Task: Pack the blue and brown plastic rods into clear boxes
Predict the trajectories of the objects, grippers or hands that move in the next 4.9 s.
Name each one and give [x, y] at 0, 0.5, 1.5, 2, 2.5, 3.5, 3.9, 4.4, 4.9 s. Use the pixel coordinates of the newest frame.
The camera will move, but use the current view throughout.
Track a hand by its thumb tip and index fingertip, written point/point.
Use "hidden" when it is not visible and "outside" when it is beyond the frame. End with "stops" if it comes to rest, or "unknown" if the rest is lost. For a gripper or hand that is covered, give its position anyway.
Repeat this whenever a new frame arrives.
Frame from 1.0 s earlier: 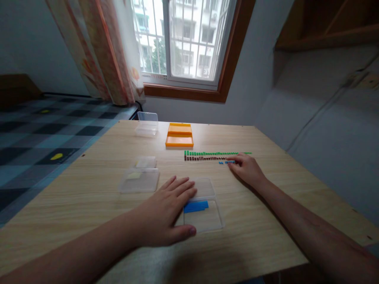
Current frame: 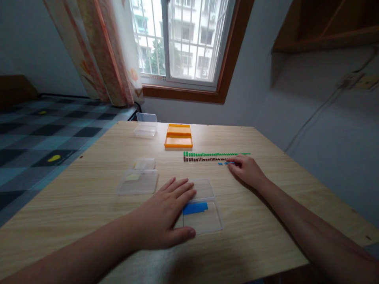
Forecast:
small blue plastic rod: [225, 163] [227, 168] [207, 213] [208, 217] [207, 217] [207, 215] [209, 216] [209, 212] [207, 212]
right hand: [230, 164]/[225, 162] [228, 169]/[226, 171] [211, 214]/[208, 217] [212, 215]/[209, 218] [215, 217]/[214, 225] [212, 213]/[210, 220] [215, 214]/[214, 222] [214, 213]/[213, 219] [212, 214]/[210, 219]

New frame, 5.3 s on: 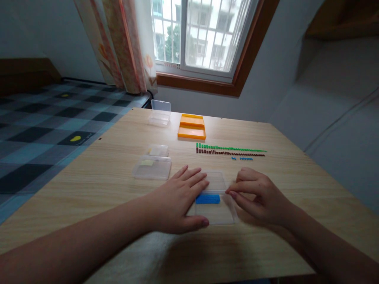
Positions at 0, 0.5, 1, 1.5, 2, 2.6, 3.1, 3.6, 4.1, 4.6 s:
small blue plastic rod: [235, 159] [235, 159] [235, 159] [235, 159] [235, 159] [235, 159] [236, 158] [233, 191] [222, 210] [221, 210]
right hand: [230, 194]/[228, 202] [224, 208]/[230, 218] [223, 208]/[227, 216] [224, 208]/[226, 216] [250, 160]/[245, 161] [238, 158]/[236, 156] [236, 159]/[235, 159] [233, 189]/[231, 192] [228, 207]/[224, 214] [226, 213]/[225, 219]

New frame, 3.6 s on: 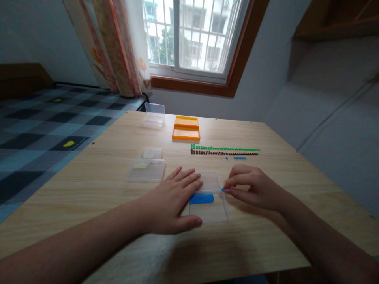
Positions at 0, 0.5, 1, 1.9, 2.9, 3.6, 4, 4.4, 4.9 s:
small blue plastic rod: [223, 190] [214, 210] [213, 210] [216, 205] [215, 202] stops
right hand: [226, 188]/[225, 192] [222, 207]/[218, 214] [220, 212]/[219, 218] [224, 207]/[229, 216] [222, 204]/[225, 213] [224, 199]/[223, 207] [245, 153]/[240, 153] [231, 159]/[228, 158] [232, 158]/[228, 155]

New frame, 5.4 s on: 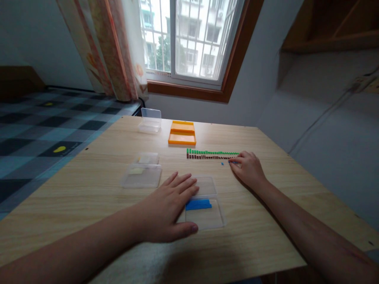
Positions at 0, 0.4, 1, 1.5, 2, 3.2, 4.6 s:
small blue plastic rod: [223, 164] [223, 164] [217, 191] [212, 220] [213, 222] [211, 203] [211, 202]
right hand: [232, 162]/[229, 162] [226, 164]/[224, 164] [221, 187]/[219, 190] [219, 216]/[215, 223] [223, 221]/[218, 231] [217, 202]/[223, 214] [245, 156]/[241, 155]

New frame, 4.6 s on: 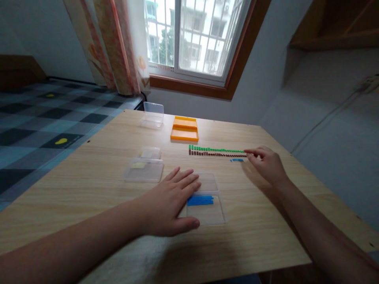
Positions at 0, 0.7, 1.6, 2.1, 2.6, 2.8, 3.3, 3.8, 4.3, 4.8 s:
small blue plastic rod: [231, 161] [231, 162] [221, 186] [212, 205] [212, 211] [213, 210] [214, 199] stops
right hand: [247, 154]/[243, 153] [232, 163]/[229, 165] [226, 183]/[223, 187] [220, 205]/[214, 212] [220, 209]/[215, 217] [220, 210]/[218, 220] [220, 200]/[222, 212] [218, 199]/[216, 207] [219, 201]/[222, 211] [220, 200]/[220, 209]

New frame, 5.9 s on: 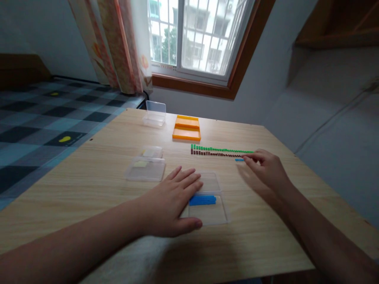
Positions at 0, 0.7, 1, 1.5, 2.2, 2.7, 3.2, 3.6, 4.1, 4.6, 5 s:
small blue plastic rod: [236, 160] [236, 160] [236, 160] [234, 165] [219, 196] [214, 212] [216, 212] [217, 198] stops
right hand: [244, 158]/[240, 159] [242, 161]/[236, 157] [242, 161]/[236, 159] [236, 166]/[234, 167] [224, 196]/[221, 200] [220, 206]/[217, 213] [224, 213]/[229, 222] [222, 200]/[229, 209] stops

